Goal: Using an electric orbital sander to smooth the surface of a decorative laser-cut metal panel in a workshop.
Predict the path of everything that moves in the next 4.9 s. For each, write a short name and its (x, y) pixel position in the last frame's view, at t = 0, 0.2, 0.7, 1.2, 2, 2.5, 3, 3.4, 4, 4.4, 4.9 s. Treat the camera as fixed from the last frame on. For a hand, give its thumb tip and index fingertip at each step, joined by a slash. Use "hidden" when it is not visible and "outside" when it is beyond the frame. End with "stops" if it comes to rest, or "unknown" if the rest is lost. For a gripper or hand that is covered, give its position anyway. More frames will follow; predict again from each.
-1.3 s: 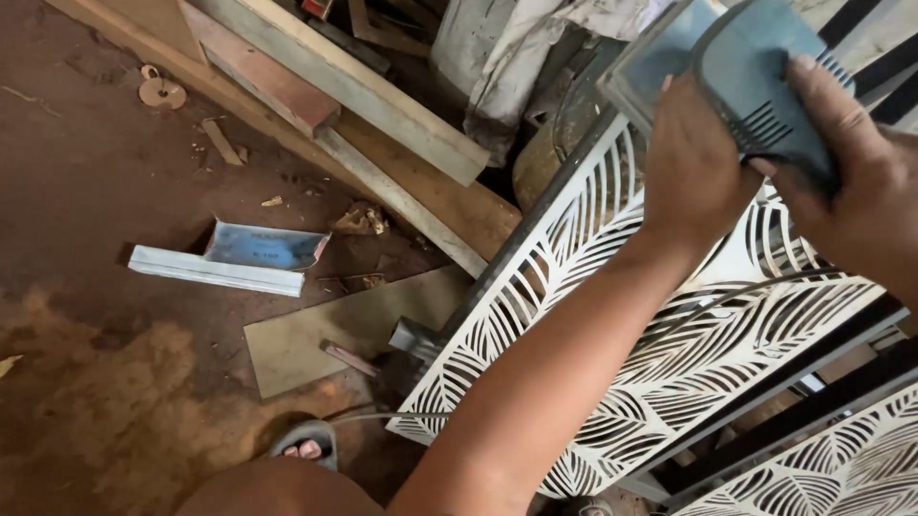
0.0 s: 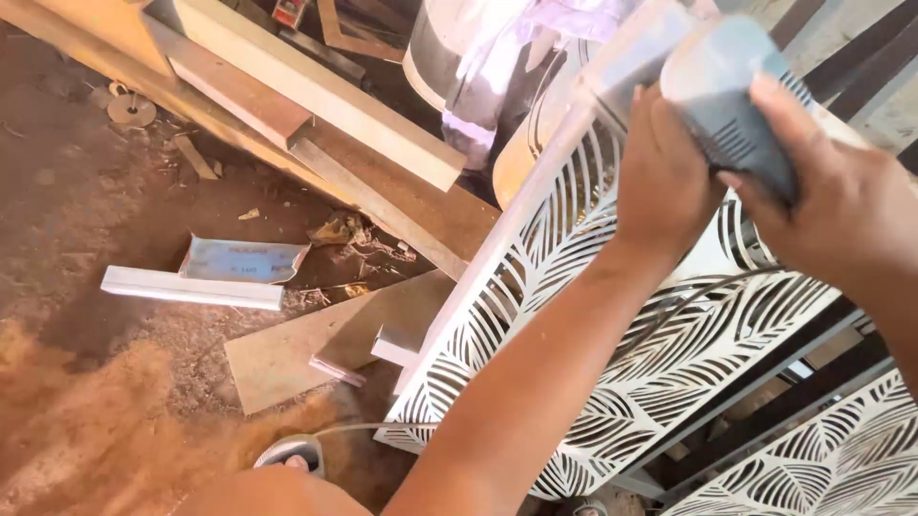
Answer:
blue-gray electric orbital sander: (721, 97) (687, 148) (702, 150) (736, 85) (716, 98) (742, 86) (718, 121) (755, 68) (717, 135) (678, 170) (687, 149)
left hand: (716, 135)/(684, 90) (715, 186)/(692, 131) (733, 164)/(704, 128) (768, 132)/(697, 87) (749, 140)/(709, 87) (763, 137)/(721, 82) (749, 159)/(706, 100) (770, 135)/(719, 73) (749, 173)/(711, 113) (726, 178)/(670, 125) (742, 155)/(691, 112)
right hand: (733, 176)/(765, 87) (715, 234)/(722, 144) (734, 236)/(738, 140) (760, 166)/(785, 59) (756, 176)/(761, 77) (782, 163)/(799, 68) (767, 202)/(763, 119) (786, 152)/(811, 49) (762, 219)/(767, 126) (739, 248)/(716, 169) (741, 224)/(729, 137)

